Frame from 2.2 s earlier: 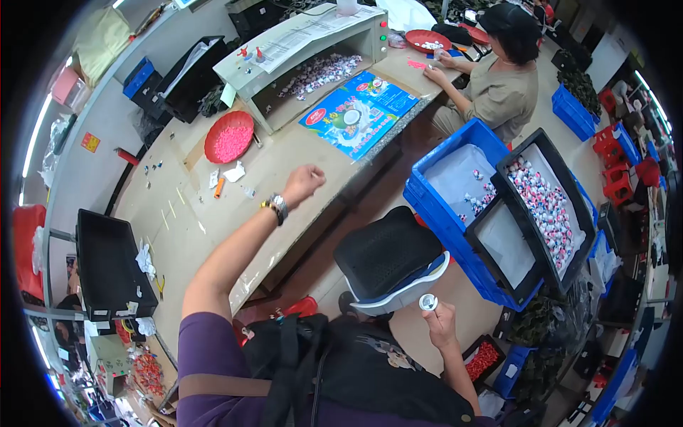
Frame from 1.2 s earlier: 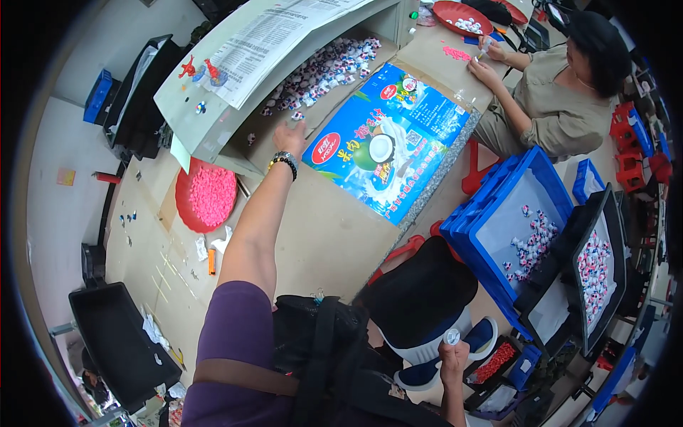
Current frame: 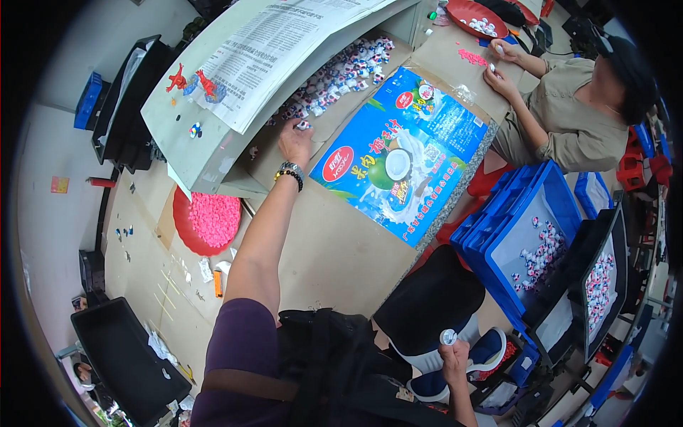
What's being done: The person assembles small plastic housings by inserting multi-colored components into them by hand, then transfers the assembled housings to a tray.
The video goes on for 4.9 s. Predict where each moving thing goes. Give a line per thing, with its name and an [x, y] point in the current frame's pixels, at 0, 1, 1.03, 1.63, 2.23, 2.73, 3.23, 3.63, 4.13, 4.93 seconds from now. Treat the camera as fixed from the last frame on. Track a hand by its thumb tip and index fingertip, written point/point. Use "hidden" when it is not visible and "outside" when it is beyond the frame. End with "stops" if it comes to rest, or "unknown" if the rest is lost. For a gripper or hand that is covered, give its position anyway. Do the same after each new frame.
round white plastic cap: [448, 337] [468, 371] [470, 376] [484, 406] [495, 425] [494, 423] outside outside outside outside
left hand: [311, 132]/[299, 123] [470, 313]/[460, 309] [472, 330]/[460, 326] [370, 172]/[351, 160] outside/[486, 426] [426, 238]/[414, 230] outside outside outside outside
right hand: [441, 343]/[444, 353] [461, 380]/[460, 379] [463, 385]/[462, 383] [477, 410]/[477, 411] outside/[488, 421] outside/[485, 424] outside outside outside outside

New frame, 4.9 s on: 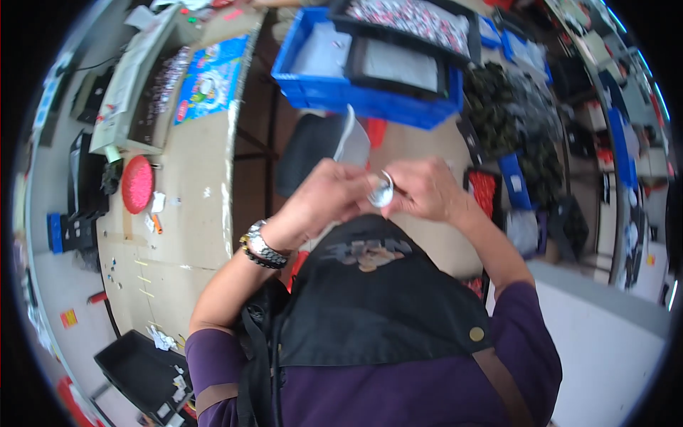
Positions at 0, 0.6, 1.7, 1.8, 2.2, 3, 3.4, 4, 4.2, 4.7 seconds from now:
round white plastic cap: [380, 190] [378, 198] [462, 199] [467, 210] [479, 207] [488, 198] [488, 192] [488, 184] [490, 190] [490, 222]
slim black craft knife: [425, 185] [386, 195] hidden hidden hidden [487, 196] [487, 192] [489, 185] [490, 187] [491, 193]
left hand: [379, 179]/[380, 196] [372, 187]/[375, 203] [464, 190]/[457, 203] [473, 201]/[464, 207] [481, 204]/[471, 210] [490, 194]/[484, 206] [489, 190]/[487, 201] [489, 181]/[488, 191] [490, 186]/[487, 197] [496, 222]/[482, 226]
right hand: [380, 213]/[397, 185] [371, 221]/[395, 195] [465, 217]/[472, 199] [470, 228]/[478, 208] [483, 230]/[489, 205] [486, 222]/[488, 196] [488, 211]/[486, 192] [489, 199]/[485, 187] [491, 206]/[485, 191] [492, 245]/[497, 219]

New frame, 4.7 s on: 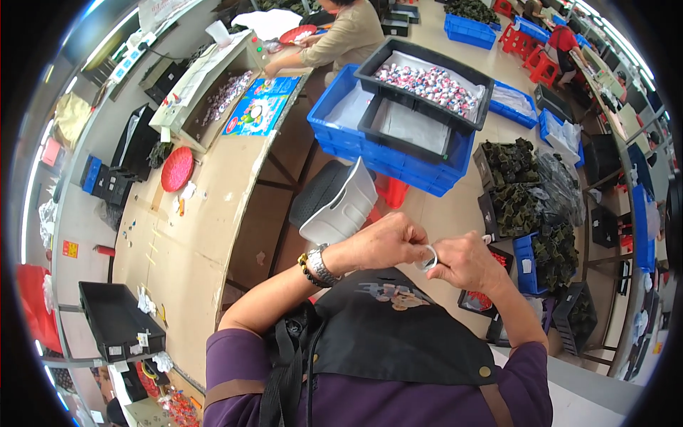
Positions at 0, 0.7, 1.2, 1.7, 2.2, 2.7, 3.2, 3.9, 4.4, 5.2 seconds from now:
round white plastic cap: [427, 258] [430, 237] [424, 219] [416, 210] [407, 228] [385, 234] [390, 223] [378, 211] [378, 204] [383, 246]
slim black craft knife: [435, 231] [435, 239] [428, 223] hidden hidden hidden hidden [384, 212] [385, 207] [387, 220]
left hand: [428, 255]/[417, 260] [433, 229]/[427, 239] [423, 213]/[417, 223] [412, 202]/[411, 213] [405, 221]/[395, 235] [385, 231]/[373, 241] [385, 217]/[384, 228] [376, 206]/[380, 213] [376, 198]/[380, 210] [382, 239]/[372, 244]
right hand: [423, 280]/[443, 261] [425, 258]/[444, 240] [419, 237]/[436, 226] [412, 221]/[417, 213] [405, 243]/[410, 231] [380, 259]/[392, 238] [382, 237]/[390, 222] [373, 225]/[391, 217] [373, 217]/[388, 213] [384, 265]/[391, 245]

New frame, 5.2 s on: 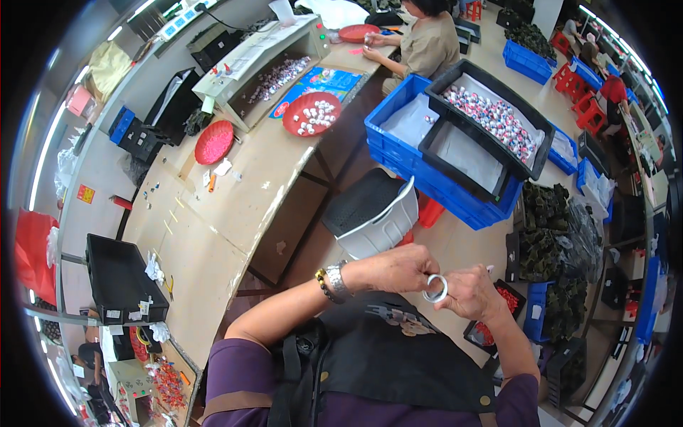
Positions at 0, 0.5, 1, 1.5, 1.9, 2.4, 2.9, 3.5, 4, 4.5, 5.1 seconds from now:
round white plastic cap: [434, 288] [438, 268] [445, 263] [446, 259] [440, 274] [450, 266] [454, 260] [452, 284] [457, 278] [459, 271] [456, 267]
slim black craft knife: [444, 263] [443, 271] [444, 274] [444, 276] [445, 277] [454, 267] [456, 263] [458, 272] [460, 280] [461, 273] [458, 270]
left hand: [438, 284]/[425, 284] [442, 261]/[436, 275] [448, 258]/[445, 268] [444, 255]/[441, 265] [446, 272]/[435, 280] [455, 261]/[450, 270] [455, 254]/[454, 263] [458, 276]/[442, 286] [461, 269]/[450, 282] [458, 263]/[457, 274] [455, 260]/[455, 270]
right hand: [430, 307]/[439, 287] [431, 287]/[451, 271] [440, 281]/[447, 266] [442, 278]/[447, 268] [436, 298]/[453, 281] [438, 287]/[461, 272] [444, 275]/[455, 264] [449, 303]/[459, 288] [449, 298]/[466, 280] [450, 285]/[465, 275] [451, 279]/[464, 273]

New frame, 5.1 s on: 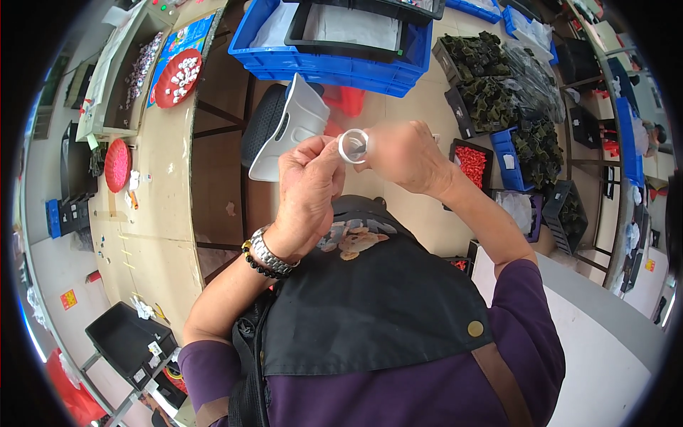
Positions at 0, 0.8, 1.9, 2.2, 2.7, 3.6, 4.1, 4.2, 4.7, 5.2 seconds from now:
round white plastic cap: [353, 147] [358, 157] [345, 145] [336, 137] [336, 141] [203, 140] [208, 142] [210, 140] [204, 128] [207, 122]
slim black craft knife: [361, 149] [367, 160] [354, 150] [391, 123] [395, 123] outside hidden hidden [263, 59] [261, 98]
left hand: [342, 140]/[350, 151] [349, 147]/[352, 159] [332, 137]/[341, 153] [326, 130]/[338, 140] [323, 136]/[335, 147] [201, 136]/[207, 139] [206, 141]/[212, 141] [208, 139]/[215, 139] [204, 125]/[210, 122] [206, 121]/[214, 119]
right hand: [353, 165]/[373, 149] [357, 175]/[376, 153] [345, 163]/[362, 152] [384, 132]/[381, 138] [387, 129]/[368, 118] outside unknown

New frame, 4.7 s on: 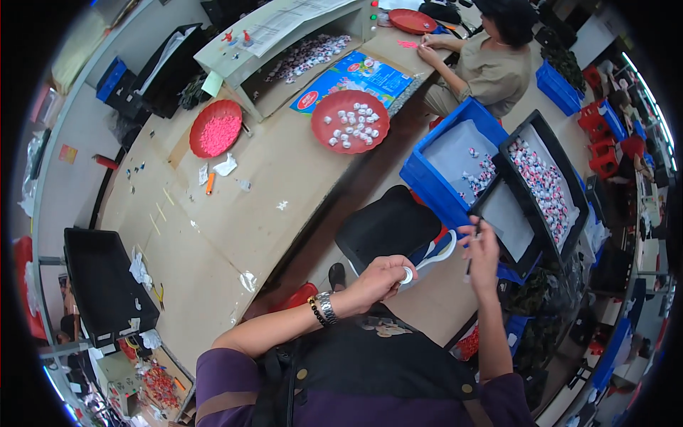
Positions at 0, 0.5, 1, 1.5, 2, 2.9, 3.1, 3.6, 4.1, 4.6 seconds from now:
round white plastic cap: [406, 275] [416, 279] [428, 279] [433, 283] [426, 282] [341, 256] [319, 248] [308, 245] [317, 247] [328, 243]
slim black craft knife: [474, 243] [442, 264] [445, 263] [444, 267] [433, 257] [319, 103] [308, 90] [305, 80] [352, 102] [402, 131]
left hand: [408, 274]/[416, 278] [417, 278]/[423, 281] [430, 278]/[436, 280] [437, 283]/[441, 286] [429, 282]/[432, 286] [345, 254]/[351, 258] [322, 248]/[329, 250] [312, 242]/[318, 245] [319, 245]/[325, 248] [332, 242]/[337, 246]
right hand: [476, 234]/[476, 217] [441, 261]/[438, 243] [445, 261]/[442, 244] [441, 266]/[440, 248] [431, 265]/[429, 249] [328, 109]/[321, 101] [315, 95]/[309, 90] [310, 86]/[310, 83] [386, 71]/[380, 66] [387, 133]/[399, 126]

